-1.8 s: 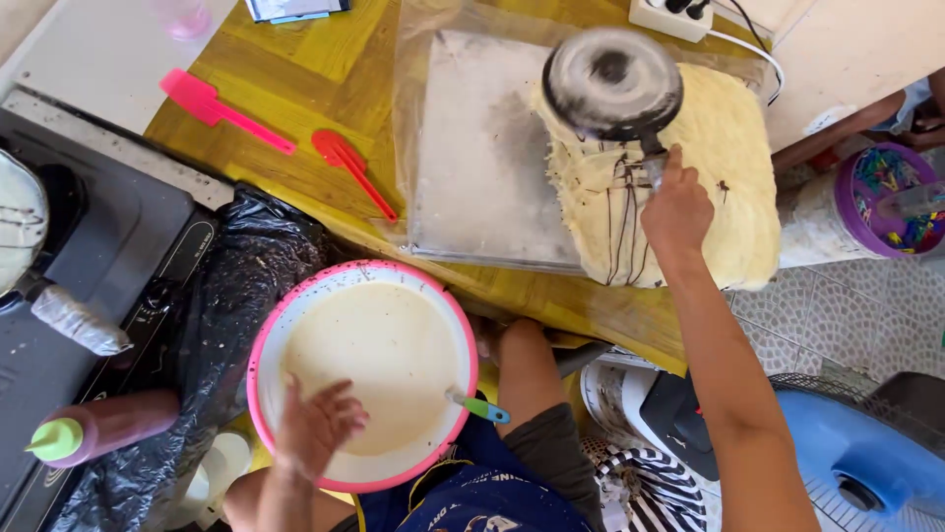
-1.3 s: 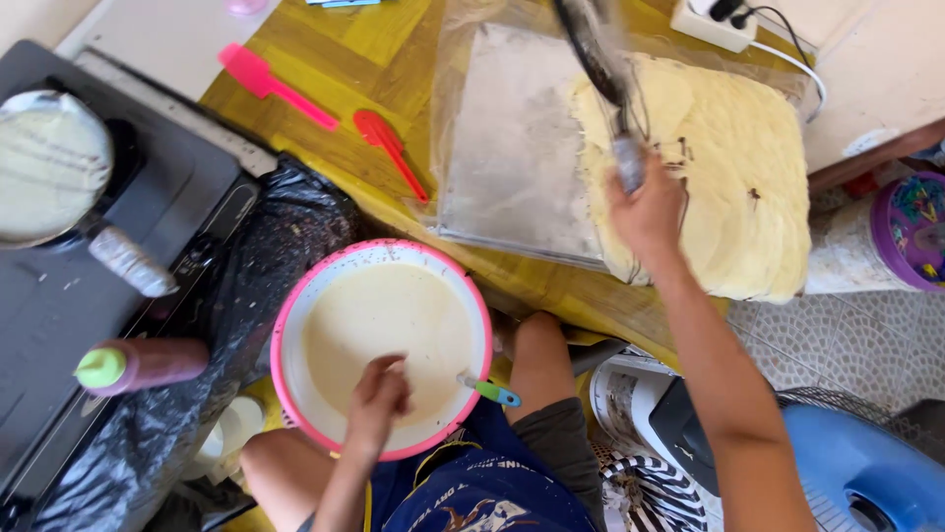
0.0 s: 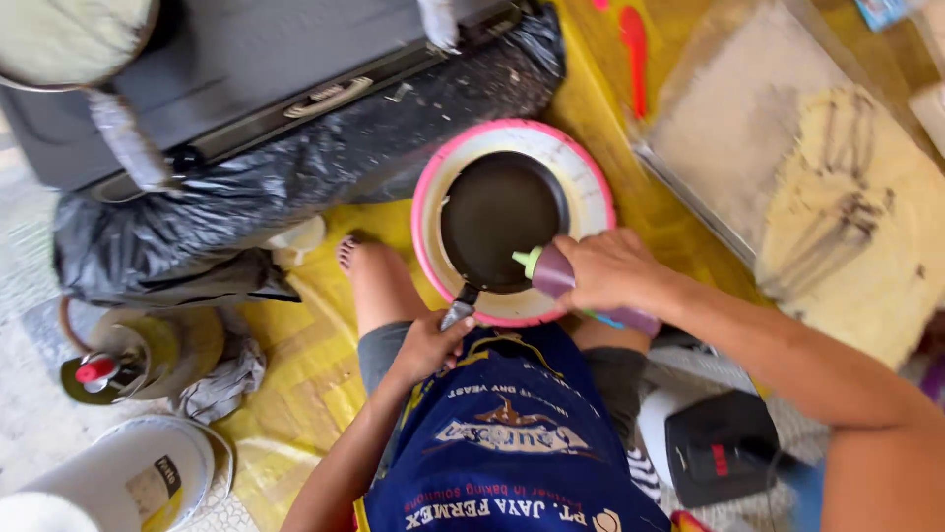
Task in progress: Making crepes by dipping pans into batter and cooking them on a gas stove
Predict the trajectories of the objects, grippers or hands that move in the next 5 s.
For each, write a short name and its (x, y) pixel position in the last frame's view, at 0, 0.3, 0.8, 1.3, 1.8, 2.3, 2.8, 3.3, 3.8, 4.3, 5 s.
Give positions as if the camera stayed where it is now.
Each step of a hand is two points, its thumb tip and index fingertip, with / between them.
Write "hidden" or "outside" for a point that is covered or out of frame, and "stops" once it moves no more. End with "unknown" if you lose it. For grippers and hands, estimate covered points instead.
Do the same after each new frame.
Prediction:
small black frying pan with wrapped handle: (503, 222) (577, 252) (488, 210) (314, 164) (656, 218) (649, 234) (482, 206) (516, 189) (512, 176) (509, 174) (573, 246)
squeeze bottle of chocolate sauce with green cap: (579, 284) (640, 326) (616, 236) (420, 125) (382, 117) stops
metal ladle with green and blue handle: (583, 316) (583, 316) (583, 316) (583, 316) (583, 316) (583, 316) (572, 296) (649, 267) (637, 240) (655, 234) (643, 259)
left hand: (469, 320)/(463, 330) (526, 338)/(513, 347) (454, 323)/(450, 329) (355, 328)/(339, 324) (575, 329)/(549, 312) (574, 331)/(556, 334) (456, 316)/(437, 333) (451, 271)/(419, 271) (469, 250)/(459, 271) (481, 284)/(486, 300) (523, 298)/(501, 313)
right hand: (556, 309)/(556, 245) (611, 338)/(621, 282) (580, 227)/(635, 180) (411, 161)/(442, 97) (657, 242)/(668, 248) (627, 523)/(651, 500) (571, 291)/(583, 292) (692, 292)/(686, 279) (677, 283)/(669, 252) (698, 281)/(687, 253) (660, 309)/(668, 282)

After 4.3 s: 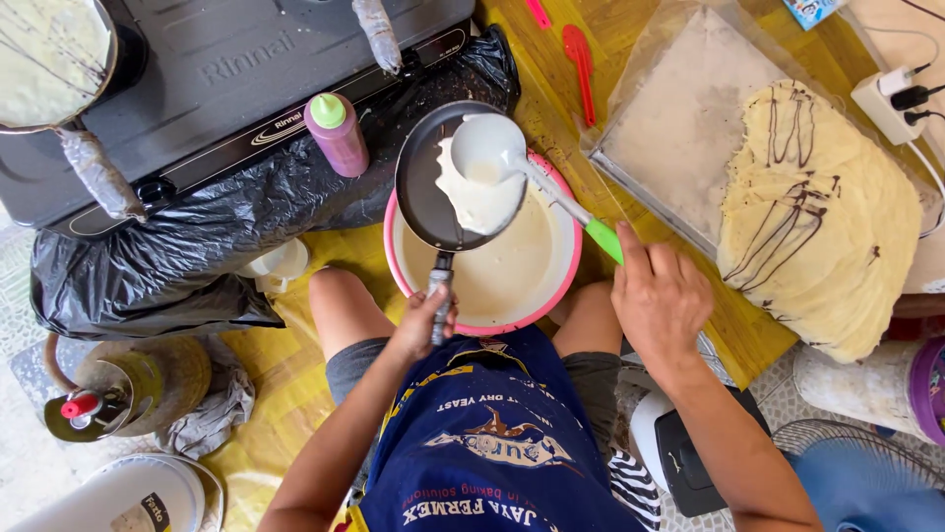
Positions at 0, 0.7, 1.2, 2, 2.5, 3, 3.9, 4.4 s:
small black frying pan with wrapped handle: (461, 176) (536, 235) (563, 227) (498, 213) (423, 213) (449, 187) outside (19, 34)
small black frying pan with wrapped handle: (47, 59) (47, 59) (47, 59) (47, 59) (47, 59) (77, 74) (553, 119) (789, 141)
metal ladle with green and blue handle: (569, 204) (573, 240) (626, 237) (553, 295) (544, 302) (551, 298) (568, 287) (568, 287)
left hand: (444, 284)/(453, 300) (484, 292)/(465, 310) (488, 320)/(476, 331) (397, 283)/(393, 274) (409, 302)/(391, 304) (429, 295)/(429, 310) (73, 154)/(95, 164) unknown
right hand: (636, 252)/(619, 225) (617, 289)/(621, 262) (665, 301)/(677, 276) (577, 308)/(567, 302) (545, 317)/(557, 292) (42, 155)/(42, 173) (612, 229)/(607, 251) (776, 246)/(820, 213)

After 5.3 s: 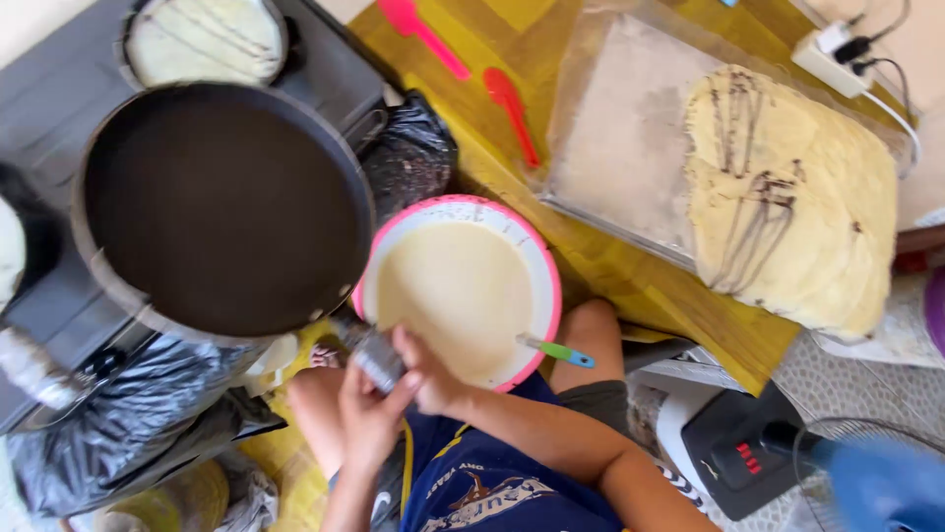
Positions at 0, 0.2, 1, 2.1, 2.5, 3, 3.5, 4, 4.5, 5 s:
small black frying pan with wrapped handle: (224, 211) (68, 351) (487, 307) (66, 440) (285, 331) (422, 289) (426, 276) (408, 272) (447, 242) (479, 292)
squeeze bottle of chocolate sauce with green cap: (253, 262) (253, 262) (536, 322) (269, 268) (237, 264) stops
metal ladle with green and blue handle: (551, 349) (551, 349) (551, 349) (551, 349) (551, 349) (554, 297) (509, 321) (502, 295) (501, 330) (523, 295)
left hand: (418, 383)/(394, 355) (296, 480)/(276, 460) (456, 419)/(448, 436) (248, 527)/(261, 528) (348, 473)/(351, 479) (393, 390)/(372, 408) (393, 362)/(389, 384) (387, 370)/(402, 392) (437, 344)/(447, 368) (439, 386)/(430, 404)
right hand: (405, 343)/(378, 365) (312, 313)/(326, 297) (522, 340)/(532, 282) (273, 290)/(283, 229) (471, 312)/(478, 292) (583, 296)/(583, 294) (570, 337)/(564, 308) (569, 312)/(556, 291) (570, 350)/(558, 328) (567, 336)/(573, 307)

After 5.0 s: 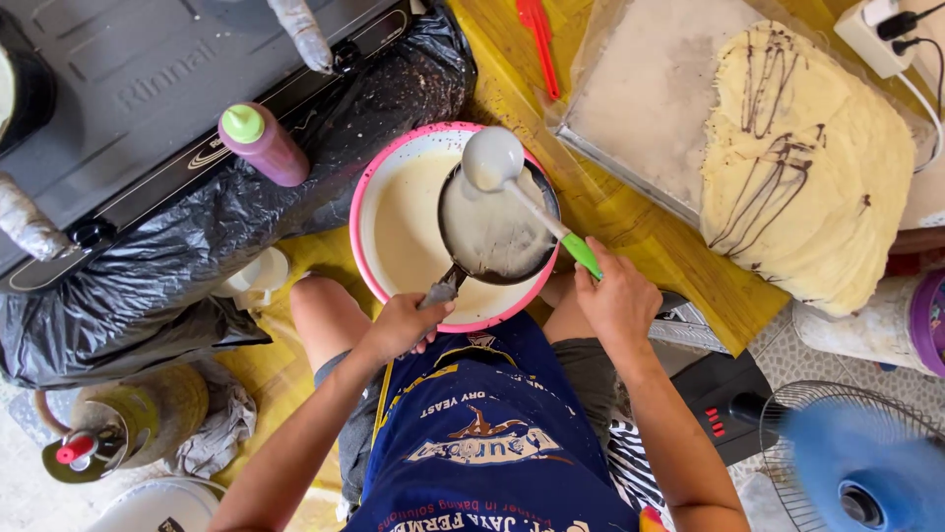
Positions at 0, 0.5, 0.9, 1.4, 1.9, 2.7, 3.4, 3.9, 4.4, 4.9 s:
small black frying pan with wrapped handle: outside outside outside outside outside (770, 68) (850, 9) (59, 204) (251, 252) (490, 241)
small black frying pan with wrapped handle: (499, 219) (450, 200) (467, 218) (455, 209) (420, 155) outside outside stops
squeeze bottle of chocolate sauce with green cap: (264, 145) (264, 145) (264, 145) (264, 145) (264, 145) (264, 145) (264, 145) (264, 145) (360, 168) (562, 282)
metal ladle with green and blue handle: (546, 219) (571, 258) (532, 287) (540, 295) stops
left hand: (448, 307)/(435, 324) (403, 290)/(370, 296) (383, 296)/(363, 299) (400, 301)/(379, 307) (402, 252)/(409, 274) (217, 7)/(268, 36) (412, 236)/(427, 238) (307, 358)/(291, 346) (333, 382)/(334, 402) (477, 342)/(466, 354)
right hand: (582, 271)/(592, 243) (597, 290)/(600, 271) (557, 301)/(547, 294) (556, 244)/(560, 242) outside (743, 240)/(720, 209) (768, 189)/(817, 149) (335, 251)/(329, 265) (351, 188)/(370, 117) (552, 292)/(556, 240)

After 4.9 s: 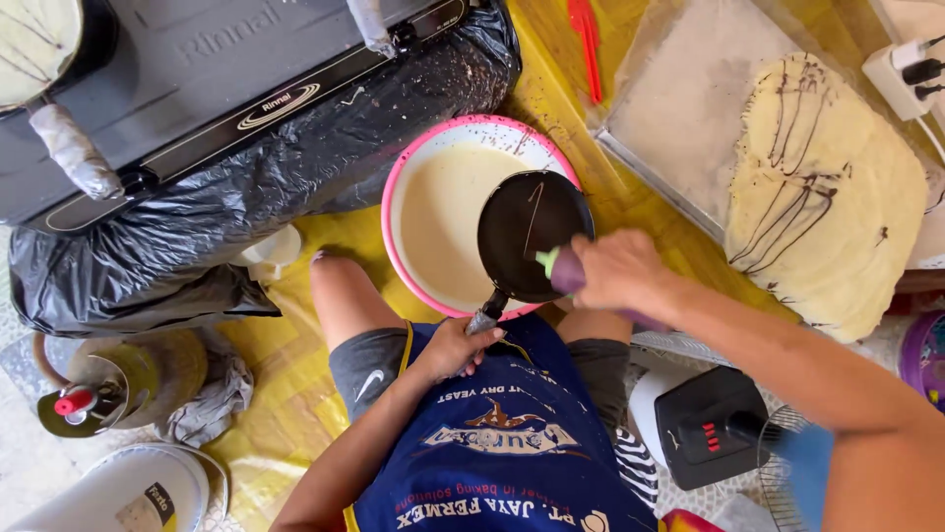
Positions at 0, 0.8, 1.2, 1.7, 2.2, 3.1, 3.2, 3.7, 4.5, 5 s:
small black frying pan with wrapped handle: (536, 236) (253, 204) (274, 228) (445, 209) (465, 187) (463, 163) (485, 157) (524, 224) (484, 208) (493, 209)
squeeze bottle of chocolate sauce with green cap: (594, 284) (402, 149) (324, 106) stops
metal ladle with green and blue handle: (563, 295) (563, 295) (568, 277) (574, 254) (567, 235) (567, 230) (565, 238) (574, 227) (614, 231) (549, 290)
left hand: (500, 334)/(486, 344) (332, 346)/(329, 355) (334, 364)/(326, 356) (413, 306)/(385, 323) (421, 261)/(405, 281) (461, 289)/(463, 301) (468, 281)/(470, 298) (476, 302)/(460, 315) (437, 306)/(413, 306) (416, 282)/(403, 284)
right hand: (581, 292)/(588, 244) (389, 178)/(414, 111) (388, 187)/(408, 136) (594, 262)/(596, 260) (619, 273)/(615, 242) (638, 287)/(620, 255) (633, 289)/(617, 258) (616, 284)/(622, 253) (645, 288)/(656, 261) (573, 312)/(565, 296)

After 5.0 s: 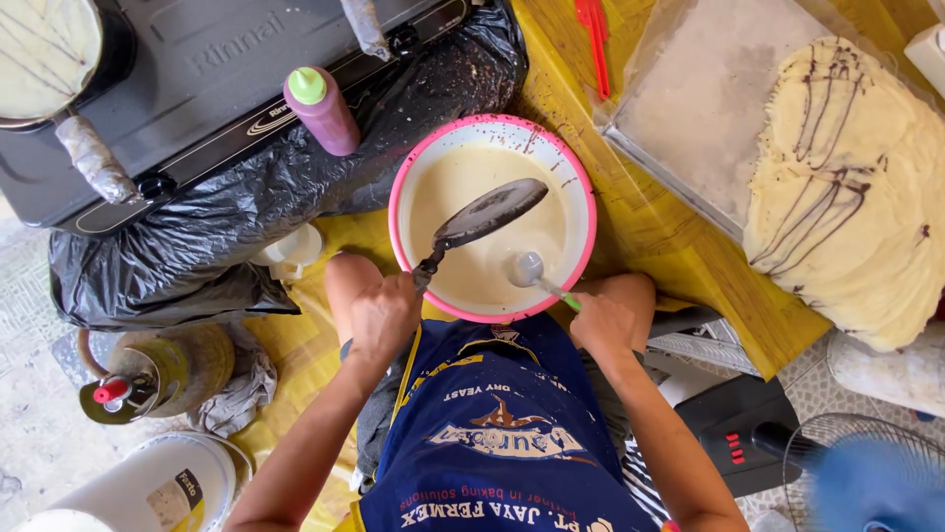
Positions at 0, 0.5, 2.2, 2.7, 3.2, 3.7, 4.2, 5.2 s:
small black frying pan with wrapped handle: (38, 53) (38, 53) (880, 130) (871, 114) (294, 126) (318, 235) (533, 259) (157, 252)
small black frying pan with wrapped handle: (492, 213) (469, 213) hidden hidden (54, 59) stops
squeeze bottle of chocolate sauce with green cap: (322, 111) (322, 111) (322, 111) (322, 111) (353, 118) (385, 126) (579, 253) (348, 127)
metal ladle with green and blue handle: (558, 293) (538, 296) (579, 309) (579, 309) (579, 309) (579, 309) (579, 309) hidden
left hand: (417, 287)/(404, 289) (439, 298)/(423, 304) (240, 288)/(306, 310) (389, 284)/(392, 306) (433, 291)/(420, 274) (348, 364)/(348, 380) (488, 348)/(474, 361) (294, 365)/(292, 371)
right hand: (581, 315)/(574, 298) (538, 297)/(543, 282) (806, 264)/(849, 239) (831, 245)/(886, 208) (433, 259)/(418, 273) (384, 149)/(414, 95) (579, 288)/(590, 237) (353, 168)/(369, 104)

